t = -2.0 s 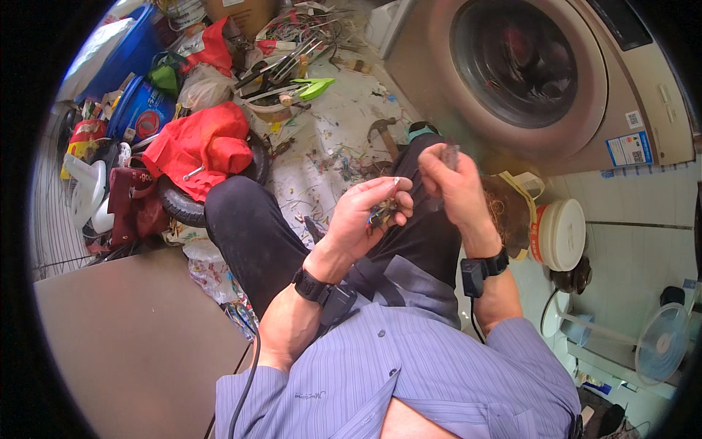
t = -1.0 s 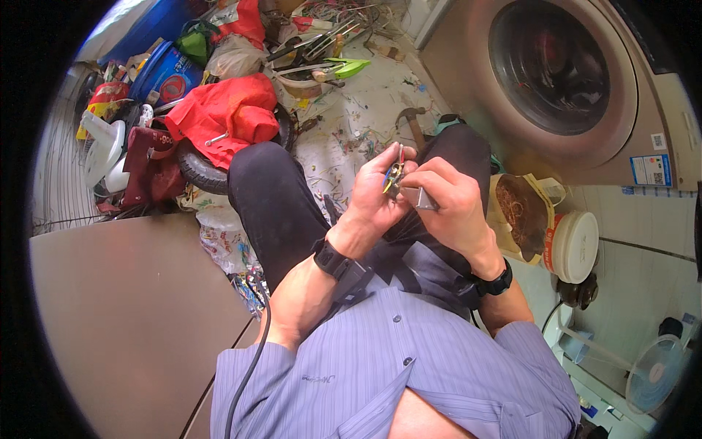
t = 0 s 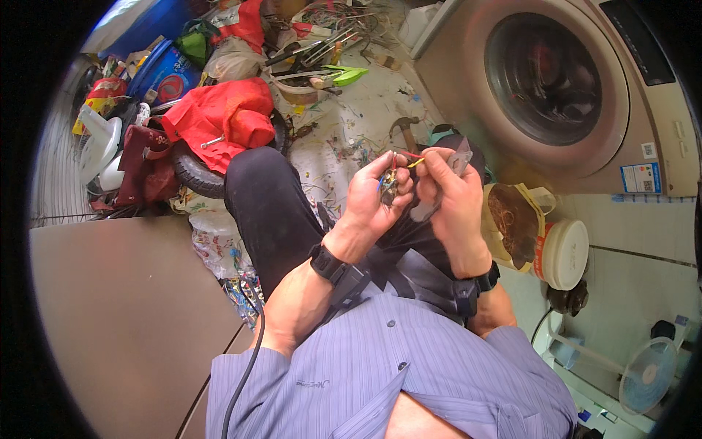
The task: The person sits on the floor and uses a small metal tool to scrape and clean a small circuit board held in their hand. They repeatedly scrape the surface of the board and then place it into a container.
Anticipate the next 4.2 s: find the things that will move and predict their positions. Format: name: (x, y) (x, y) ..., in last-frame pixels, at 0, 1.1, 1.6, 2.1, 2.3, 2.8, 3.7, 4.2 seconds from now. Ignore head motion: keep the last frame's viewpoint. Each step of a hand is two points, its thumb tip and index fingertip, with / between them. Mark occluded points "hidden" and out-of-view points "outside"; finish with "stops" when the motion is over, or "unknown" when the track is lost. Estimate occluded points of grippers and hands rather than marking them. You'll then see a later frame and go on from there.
flat metal blade: (448, 173) (465, 177) (459, 175) (467, 175) (474, 172) (468, 169) (449, 179) (549, 204)
thin blue wire: (380, 188) (414, 156) (422, 165) (424, 162) (428, 159) (428, 170) (430, 167) (416, 162)
left hand: (385, 152)/(398, 161) (383, 149)/(394, 159) (407, 160)/(417, 172) (409, 164)/(412, 172) (400, 156)/(410, 167) (410, 167)/(418, 174) (408, 169)/(411, 169) (396, 162)/(400, 164)
right hand: (420, 164)/(408, 166) (443, 161)/(438, 159) (437, 164)/(432, 161) (447, 158)/(444, 155) (456, 155)/(451, 152) (443, 162)/(439, 161) (422, 177)/(420, 179) (532, 190)/(527, 190)

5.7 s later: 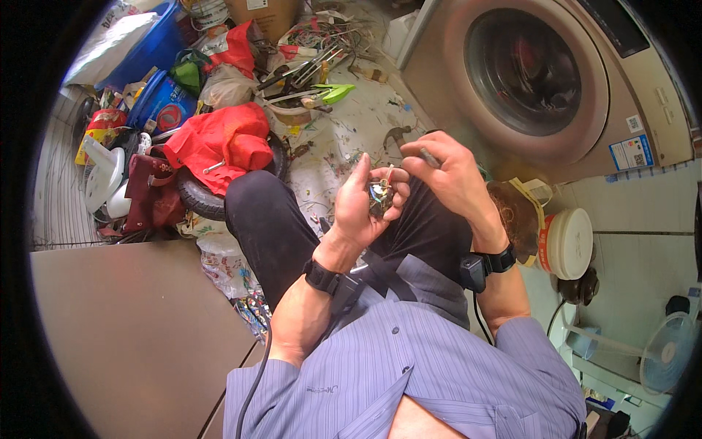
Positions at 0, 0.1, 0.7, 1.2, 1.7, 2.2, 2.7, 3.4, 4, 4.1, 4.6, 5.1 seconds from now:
flat metal blade: (429, 159) (418, 166) (450, 158) (398, 204) (414, 164) (435, 157) (446, 162) (403, 216) (395, 201) (406, 196) (400, 204) (422, 198)
handful of wire and metal scraps: (380, 195) (379, 196) (380, 196) (375, 176) (383, 196) (384, 202) (386, 207) (371, 176) (368, 183) stops
short white wire: (389, 173) (391, 173) (405, 164) hidden hidden hidden hidden hidden hidden hidden hidden hidden
short red wire: hidden hidden (387, 178) (379, 167) (389, 169) (401, 170) (409, 167) (271, 302) hidden hidden hidden hidden
left hand: (362, 155)/(394, 171) (364, 155)/(394, 174) (377, 163)/(396, 175) (366, 157)/(389, 157) (376, 161)/(395, 172) (392, 173)/(403, 181) (397, 177)/(404, 184) (362, 156)/(381, 146) (357, 159)/(378, 149) (356, 158)/(375, 149) stops
right hand: (410, 162)/(409, 150) (401, 171)/(401, 162) (423, 152)/(422, 153) (378, 198)/(372, 194) (393, 171)/(394, 167) (412, 160)/(413, 160) (422, 155)/(425, 155) (367, 220)/(368, 213) (376, 201)/(379, 186) (381, 196)/(383, 184) (385, 203)/(377, 189) (392, 195)/(393, 189)

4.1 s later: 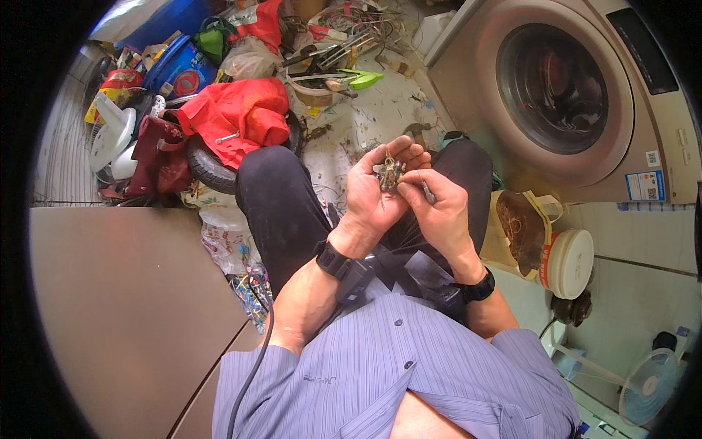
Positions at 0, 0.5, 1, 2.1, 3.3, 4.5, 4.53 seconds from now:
flat metal blade: (428, 193) (421, 200) (443, 197) (440, 188) (437, 159) (405, 184) (405, 184)
handful of wire and metal scraps: (389, 175) (390, 175) (389, 175) (379, 168) (367, 169) stops
left hand: (381, 147)/(403, 141) (384, 148)/(401, 145) (381, 146)/(398, 141) (369, 139)/(395, 126) (352, 141)/(363, 134) (355, 141)/(379, 136) (355, 141)/(378, 136)
right hand: (402, 189)/(406, 177) (405, 197)/(400, 181) (413, 190)/(415, 183) (417, 177)/(419, 164) (414, 151)/(420, 142) (384, 178)/(382, 165) (384, 177)/(383, 165)

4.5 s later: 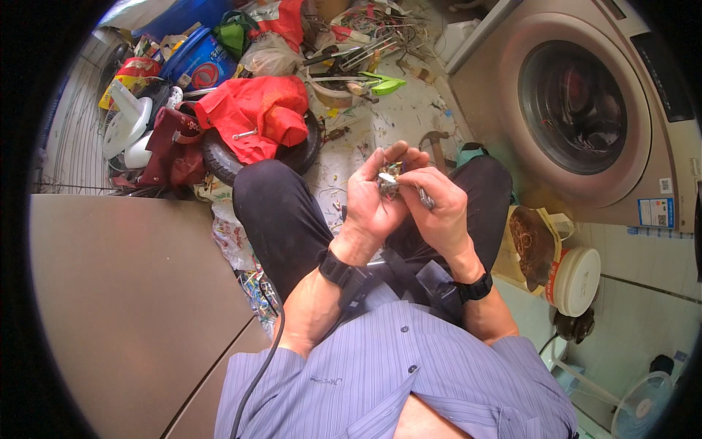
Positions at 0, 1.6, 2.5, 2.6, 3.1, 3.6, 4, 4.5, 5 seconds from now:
flat metal blade: (424, 198) (455, 175) (421, 175) (411, 163) (408, 167) (405, 172) (402, 176) (417, 161) (420, 166)
handful of wire and metal scraps: (389, 181) (334, 151) (323, 168) (333, 172) (346, 186) (329, 182) (345, 175) (370, 171) (379, 172)
small silver metal piece: (387, 178) (422, 165) (394, 157) (383, 158) hidden hidden hidden hidden hidden
left hand: (376, 149)/(400, 147) (331, 127)/(345, 125) (308, 140)/(322, 143) (316, 143)/(331, 145) (333, 156)/(348, 159) (311, 158)/(329, 149) (325, 150)/(346, 128) (351, 147)/(373, 133) (360, 148)/(381, 134)
right hand: (404, 189)/(403, 176) (428, 170)/(423, 170) (406, 153)/(400, 155) (390, 154)/(387, 152) (330, 187)/(331, 185) (342, 165)/(338, 160) (367, 184)/(372, 165) (391, 162)/(390, 158) (399, 159)/(399, 155)

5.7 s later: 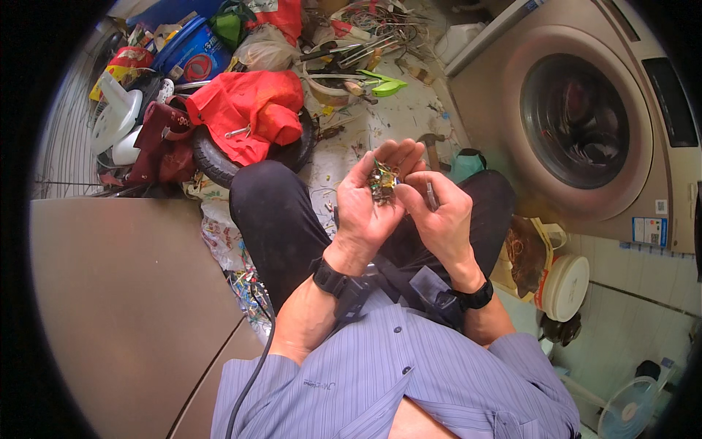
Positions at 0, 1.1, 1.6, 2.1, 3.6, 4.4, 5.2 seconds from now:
flat metal blade: (431, 195) (431, 189) (464, 180) (554, 246) (467, 212) (437, 209) (439, 223)
handful of wire and metal scraps: (383, 181) (389, 187) (394, 186) (415, 189) (377, 217) (407, 200) (401, 198)
left hand: (365, 154)/(390, 142) (373, 156)/(399, 147) (379, 158)/(404, 150) (405, 159)/(424, 149) (369, 170)/(387, 165) (397, 177)/(423, 170) (395, 171)/(412, 164)
right hand: (407, 185)/(410, 179) (412, 183)/(416, 172) (441, 169)/(434, 174) (547, 235)/(550, 232) (438, 199)/(441, 193) (414, 209)/(425, 189) (418, 210)/(420, 192)

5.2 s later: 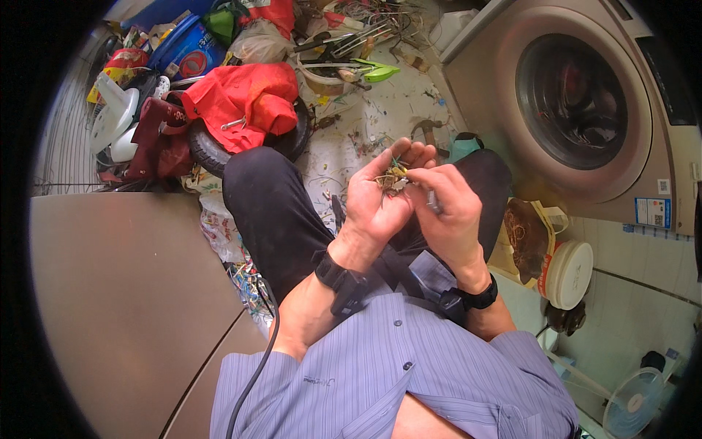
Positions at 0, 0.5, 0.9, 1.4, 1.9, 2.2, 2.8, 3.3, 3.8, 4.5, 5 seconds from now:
flat metal blade: (432, 201) (429, 193) (447, 177) (452, 175) (456, 196) (449, 205) (480, 191) (447, 193) (421, 188) (461, 173) (430, 224)
handful of wire and metal scraps: (394, 178) (395, 182) (397, 183) (401, 185) (403, 198) (405, 194) (395, 181) (383, 176) stops
small orange-brown scrap: hidden hidden hidden (415, 172) (428, 175) (423, 180) (449, 166) hidden hidden hidden hidden
short yellow wire piece: hidden hidden hidden hidden hidden hidden (409, 177) (395, 170) (399, 177) (427, 157) hidden
left hand: (386, 151)/(404, 143) (387, 152)/(410, 146) (385, 153)/(411, 146) (387, 157)/(409, 152) (399, 165)/(416, 170) (401, 168)/(418, 168) (381, 155)/(412, 143) (368, 151)/(393, 132) (371, 154)/(399, 137) (366, 150)/(390, 136) (361, 146)/(393, 134)
right hand: (411, 188)/(412, 169) (410, 184)/(410, 173) (421, 170)/(414, 175) (430, 166)/(424, 174) (436, 178)/(440, 171) (427, 191)/(434, 177) (456, 173)/(458, 167) (420, 180)/(427, 166) (407, 183)/(411, 170) (432, 165)/(431, 164) (399, 206)/(399, 193)

